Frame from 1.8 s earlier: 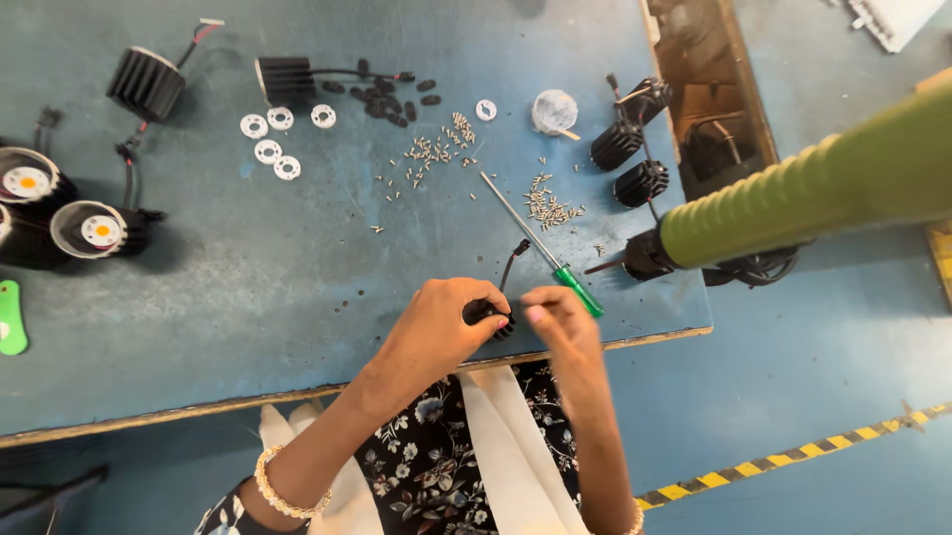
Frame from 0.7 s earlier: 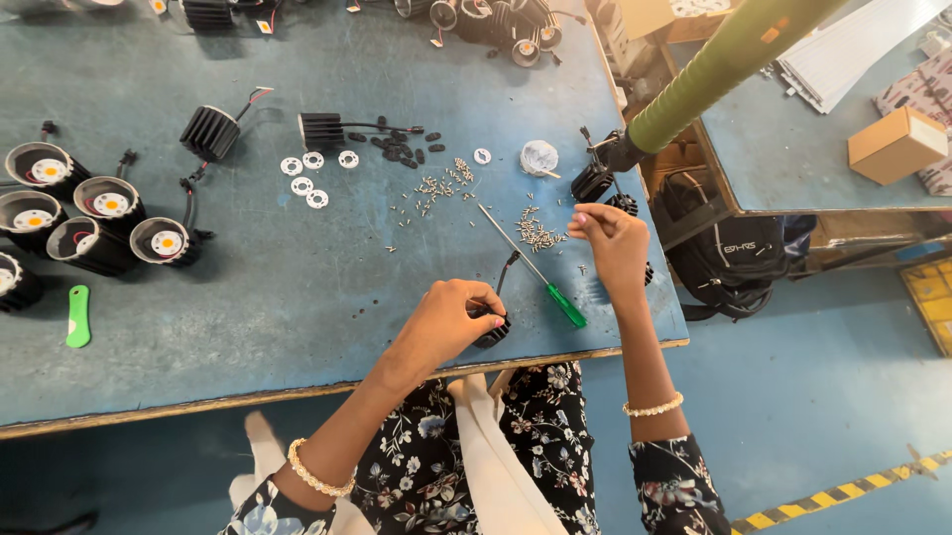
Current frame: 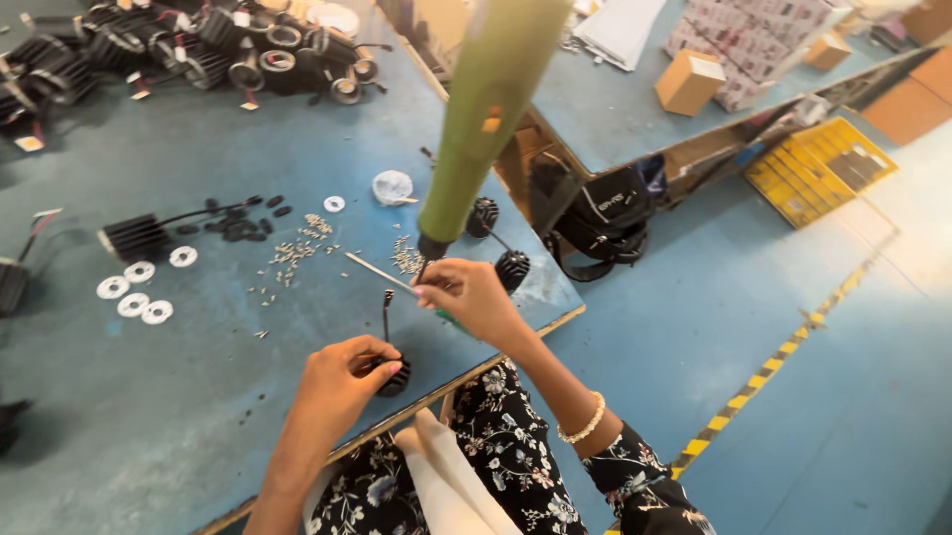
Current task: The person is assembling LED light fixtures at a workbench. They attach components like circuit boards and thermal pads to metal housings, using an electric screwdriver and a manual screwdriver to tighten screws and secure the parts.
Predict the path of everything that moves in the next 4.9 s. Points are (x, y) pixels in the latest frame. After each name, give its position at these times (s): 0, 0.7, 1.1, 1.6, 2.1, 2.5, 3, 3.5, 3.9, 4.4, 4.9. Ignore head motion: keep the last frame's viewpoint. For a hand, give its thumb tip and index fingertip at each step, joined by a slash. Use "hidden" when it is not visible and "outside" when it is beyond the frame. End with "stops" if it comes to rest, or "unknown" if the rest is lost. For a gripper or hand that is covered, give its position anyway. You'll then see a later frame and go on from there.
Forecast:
olive green electric screwdriver: (483, 111) (454, 99) (479, 104) (542, 173) (542, 173) (542, 173) (542, 173) (542, 173) (542, 173) (574, 181) (547, 188)
left hand: (396, 367)/(394, 355) (398, 364)/(395, 357) (399, 367)/(397, 359) (401, 400)/(388, 363) (409, 402)/(395, 371) (411, 403)/(395, 370) (414, 398)/(398, 368) stops
right hand: (417, 290)/(418, 286) (419, 281)/(428, 276) (441, 272)/(457, 265) (454, 306)/(465, 265) (421, 375)/(419, 364) (423, 379)/(422, 367) (425, 378)/(425, 356) (418, 371)/(418, 353) (517, 275)/(525, 252) (581, 227)/(487, 215) (563, 220)/(466, 226)

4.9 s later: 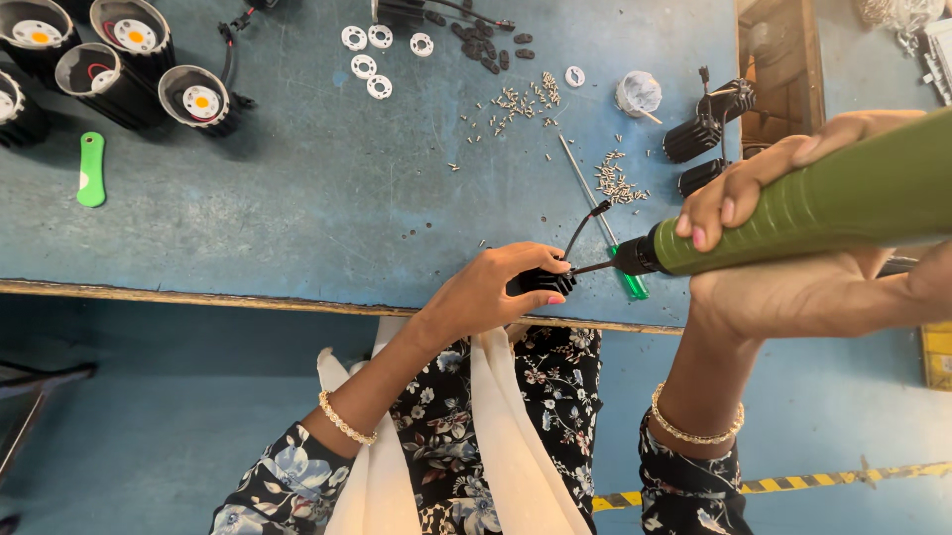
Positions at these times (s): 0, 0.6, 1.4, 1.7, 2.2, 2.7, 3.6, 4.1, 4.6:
olive green electric screwdriver: (818, 205) (794, 158) (795, 199) (829, 201) (806, 205) (777, 217) (819, 170) (829, 164) (830, 168)
left hand: (559, 302)/(561, 268) (557, 308)/(563, 261) (555, 308)/(559, 264) (560, 303)/(563, 258) (559, 302)/(563, 256) (555, 302)/(560, 254) (568, 303)/(566, 259) (561, 283)/(563, 264) (566, 281)/(565, 257)
right hand: outside/(799, 192) (912, 224)/(744, 170) (888, 220)/(807, 160) (891, 217)/(814, 163) (919, 266)/(778, 192) (902, 264)/(754, 216) (899, 256)/(752, 185) (913, 260)/(752, 192) (898, 270)/(745, 193)

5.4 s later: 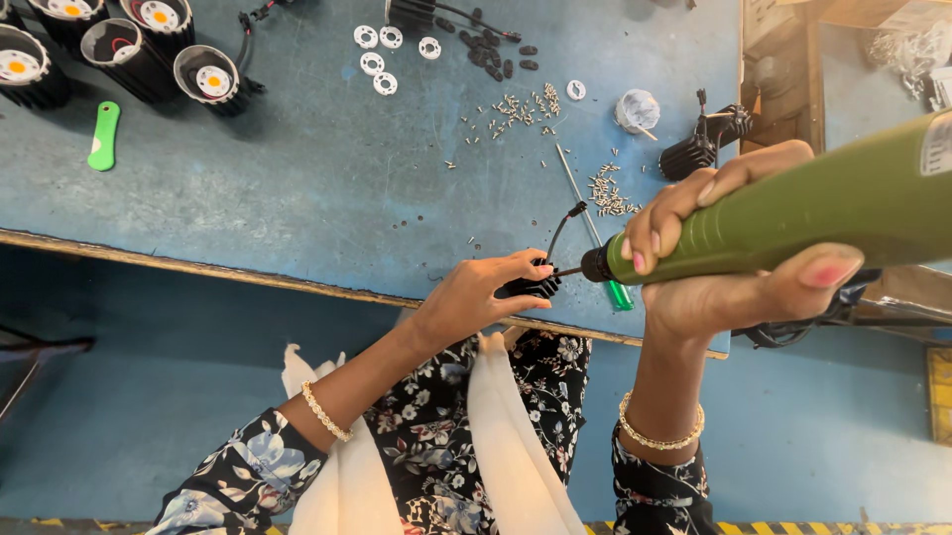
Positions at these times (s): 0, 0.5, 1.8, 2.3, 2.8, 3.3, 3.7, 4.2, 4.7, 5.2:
olive green electric screwdriver: (796, 211) (832, 186) (889, 147) stops
green-handled manual screwdriver: (598, 242) (598, 242) (640, 256) (711, 340) (682, 301) (650, 266) (645, 257) (651, 262) (660, 251) (658, 264)
left hand: (545, 306)/(544, 269) (541, 310)/(539, 269) (544, 312)/(539, 255) (547, 317)/(539, 262) (545, 319)/(538, 273) (542, 317)/(536, 271) (543, 320)/(536, 273) (548, 329)/(554, 281) (544, 330)/(549, 283) (542, 322)/(546, 276)
right hand: (848, 286)/(719, 203) (872, 258)/(730, 198) (670, 291)/(681, 290) (838, 377)/(846, 345) (782, 308)/(790, 295) (698, 248)/(716, 237) (674, 258)/(699, 231) (690, 252)/(673, 228) (690, 232)/(675, 209) (715, 284)/(667, 253)

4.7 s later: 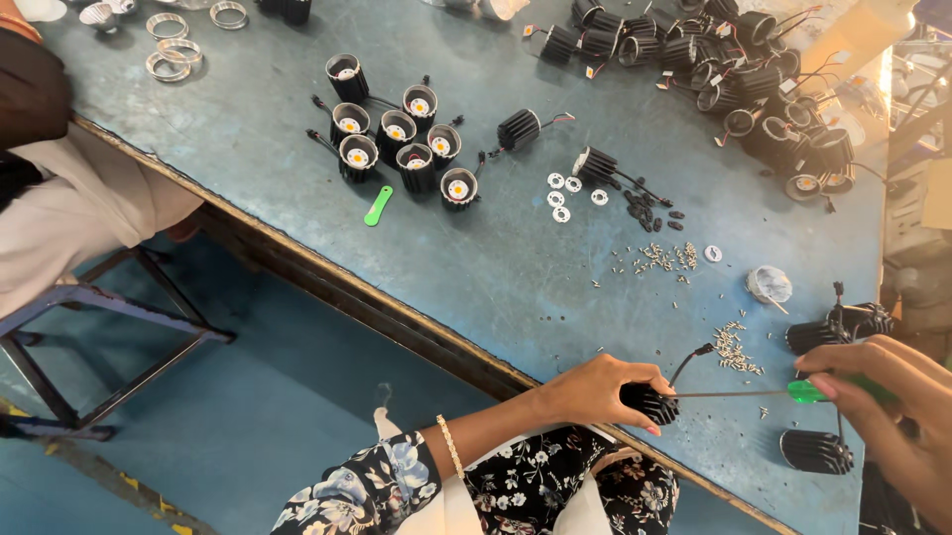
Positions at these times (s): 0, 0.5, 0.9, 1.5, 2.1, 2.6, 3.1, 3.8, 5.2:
green-handled manual screwdriver: (785, 392) (783, 403) (909, 507) (688, 397) (660, 354) stops
left hand: (656, 435)/(666, 394) (656, 427)/(665, 387) (656, 426)/(663, 388) (645, 425)/(656, 374) (657, 421)/(655, 391) (660, 421)/(658, 385) (660, 407)/(662, 384) (655, 397)/(658, 377) (666, 399)/(663, 385)
right hand: (822, 380)/(807, 358) (845, 432)/(798, 391) outside (701, 439)/(691, 423) (681, 405)/(672, 389) (675, 408)/(688, 384) (674, 409)/(691, 385) (672, 407)/(698, 388) (669, 409)/(693, 397)

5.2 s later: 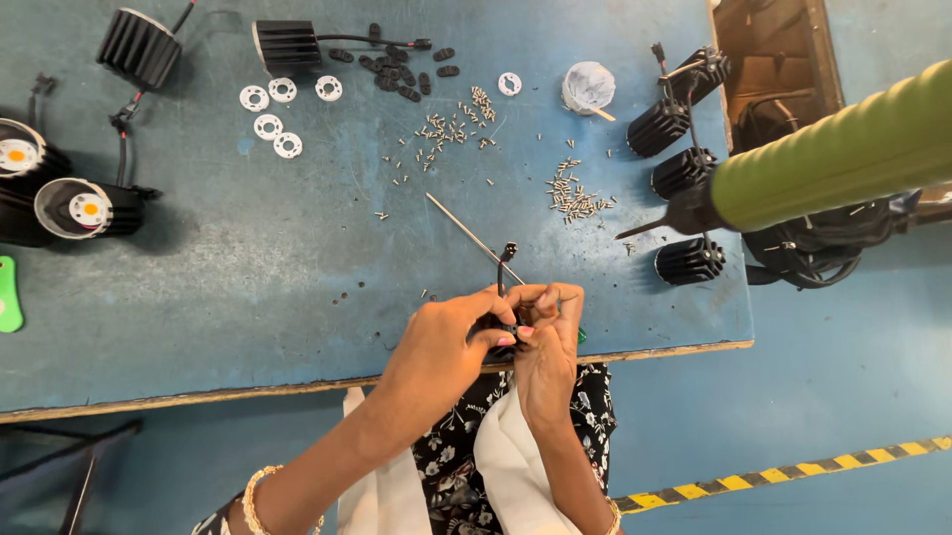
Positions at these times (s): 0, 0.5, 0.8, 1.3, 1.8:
olive green electric screwdriver: (840, 156) (840, 156) (840, 156) outside (921, 439)
right hand: (524, 331)/(544, 304) (528, 328)/(542, 303) (531, 331)/(535, 304) outside outside/(765, 317)

